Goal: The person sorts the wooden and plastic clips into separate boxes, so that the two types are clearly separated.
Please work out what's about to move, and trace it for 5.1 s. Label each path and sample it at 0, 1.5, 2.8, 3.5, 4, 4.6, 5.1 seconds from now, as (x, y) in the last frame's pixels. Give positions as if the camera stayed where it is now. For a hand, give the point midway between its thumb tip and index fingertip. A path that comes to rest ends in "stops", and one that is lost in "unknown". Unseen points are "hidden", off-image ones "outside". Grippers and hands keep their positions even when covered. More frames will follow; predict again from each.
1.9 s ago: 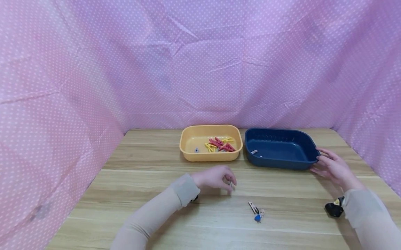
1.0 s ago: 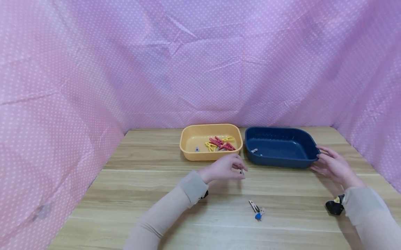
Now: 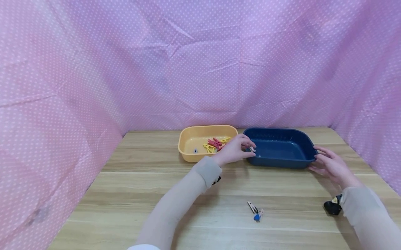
small wooden clip: (252, 149) (253, 140) (258, 155) stops
left hand: (254, 153) (257, 142) (257, 145) (257, 152) (258, 160) (257, 176) (255, 190)

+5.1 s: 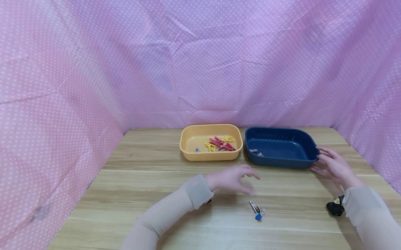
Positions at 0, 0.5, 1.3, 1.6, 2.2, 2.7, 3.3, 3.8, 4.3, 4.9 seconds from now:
wooden clip with green heart: (254, 207) (254, 207) (254, 207) (255, 208) (249, 208) (247, 208) (248, 203) (252, 183) (256, 183) (252, 171)
left hand: (257, 189) (257, 201) (254, 212) (253, 214) (250, 213) (246, 211) (247, 206) (252, 190) (256, 188) (254, 176)

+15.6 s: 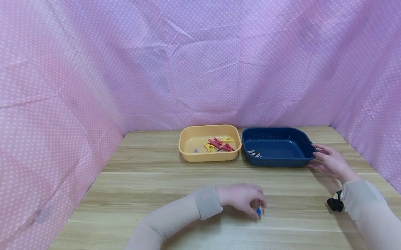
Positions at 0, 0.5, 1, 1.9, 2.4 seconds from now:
wooden clip with blue heart: (259, 211) (259, 191) (256, 179) (260, 153) (262, 142)
left hand: (262, 216) (262, 197) (259, 183) (262, 156) (264, 145)

